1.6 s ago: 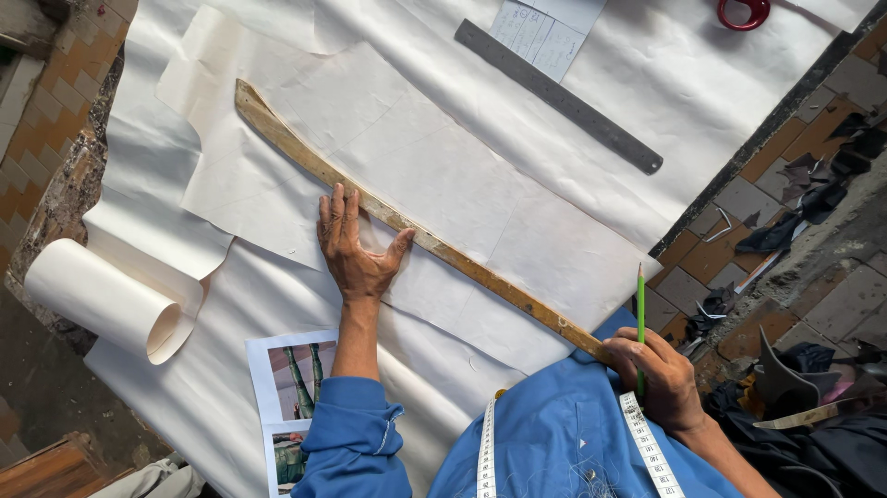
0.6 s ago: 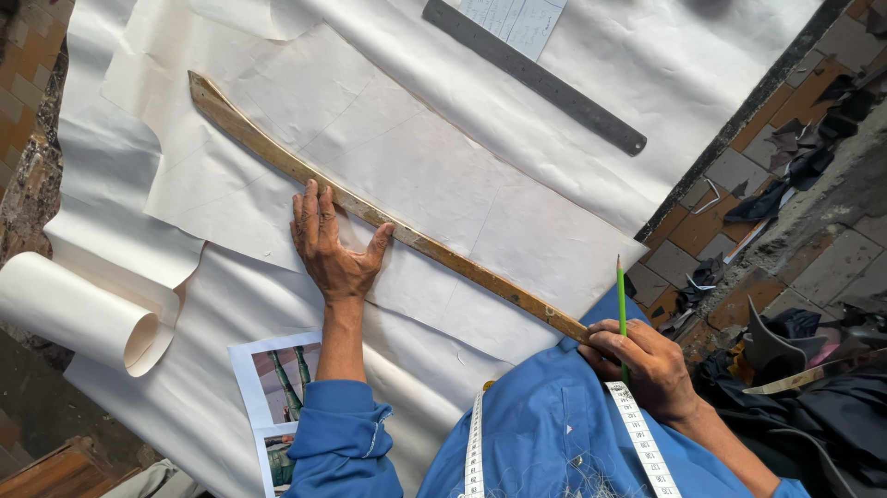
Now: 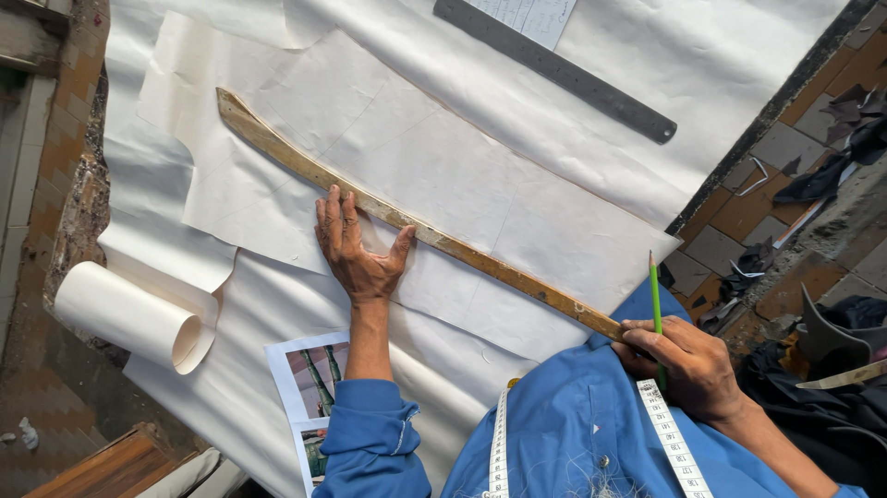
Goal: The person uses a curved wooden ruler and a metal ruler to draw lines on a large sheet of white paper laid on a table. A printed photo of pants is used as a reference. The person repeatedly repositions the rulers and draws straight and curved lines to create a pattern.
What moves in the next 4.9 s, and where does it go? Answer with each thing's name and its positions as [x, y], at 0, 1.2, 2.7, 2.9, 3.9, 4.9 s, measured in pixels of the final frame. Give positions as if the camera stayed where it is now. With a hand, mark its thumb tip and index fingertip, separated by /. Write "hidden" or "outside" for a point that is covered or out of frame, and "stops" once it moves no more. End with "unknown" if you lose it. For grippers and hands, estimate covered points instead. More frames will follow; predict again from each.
curved wooden ruler: [423, 232] [427, 234] [414, 235] [409, 237] [384, 245] [294, 299]
green pencil: [657, 315] [659, 314] [492, 239] [421, 208] [475, 223] [648, 294]
left hand: [416, 227]/[351, 193] [420, 230]/[356, 194] [436, 240]/[349, 182] [434, 237]/[344, 184] [441, 234]/[352, 182] [398, 280]/[371, 258]
right hand: [616, 351]/[627, 334] [620, 355]/[629, 338] [474, 246]/[470, 236] [407, 218]/[402, 205] [473, 239]/[478, 239] [620, 328]/[631, 298]

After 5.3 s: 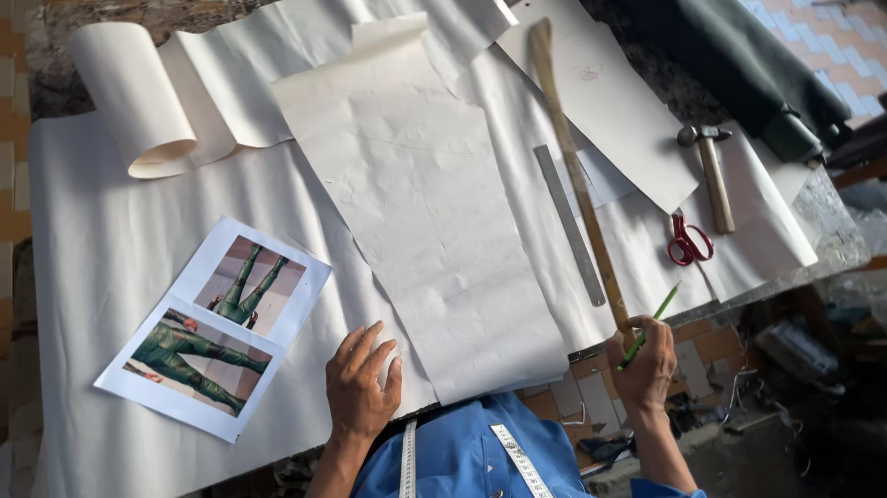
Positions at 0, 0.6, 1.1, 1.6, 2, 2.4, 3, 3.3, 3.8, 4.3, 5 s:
curved wooden ruler: [577, 180] [641, 170] stops
green pencil: [650, 326] [528, 331] [521, 336] [543, 318] [544, 315] [534, 239] [474, 140] [467, 135] [463, 153] [468, 160] [573, 253]
left hand: [397, 362]/[392, 344] [445, 422]/[441, 411] [472, 445]/[471, 447] [408, 408]/[406, 412] [426, 330]/[415, 292] [433, 335]/[423, 293] [435, 340]/[420, 304] stops
right hand: [619, 335]/[635, 323] [520, 354]/[516, 333] [515, 364]/[508, 339] [537, 340]/[531, 314] [536, 338]/[529, 309] [520, 238]/[519, 223] [462, 135]/[462, 129] [455, 135]/[454, 126] [453, 150]/[453, 144] [458, 155]/[455, 151] [555, 247]/[549, 238]

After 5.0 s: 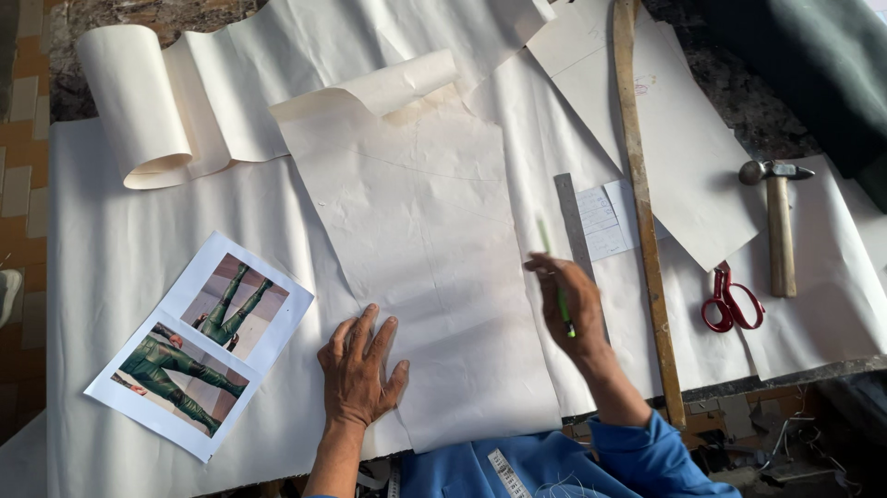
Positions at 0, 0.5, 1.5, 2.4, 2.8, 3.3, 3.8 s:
straight metal ruler: [578, 249] [582, 258] [471, 216] [471, 211] [466, 213] [461, 216] [452, 222]
green pencil: [557, 279] [625, 294] [556, 243] [554, 239] [549, 240] [543, 223] [475, 202]
left hand: [404, 361]/[394, 321] [407, 354]/[391, 314] [448, 243]/[436, 212] [445, 239]/[433, 209] unknown
right hand: [539, 271]/[533, 260] [596, 314]/[613, 289] [531, 247]/[535, 239] [529, 246]/[533, 237] [523, 243]/[530, 236] [527, 220]/[523, 202] [459, 200]/[456, 201]

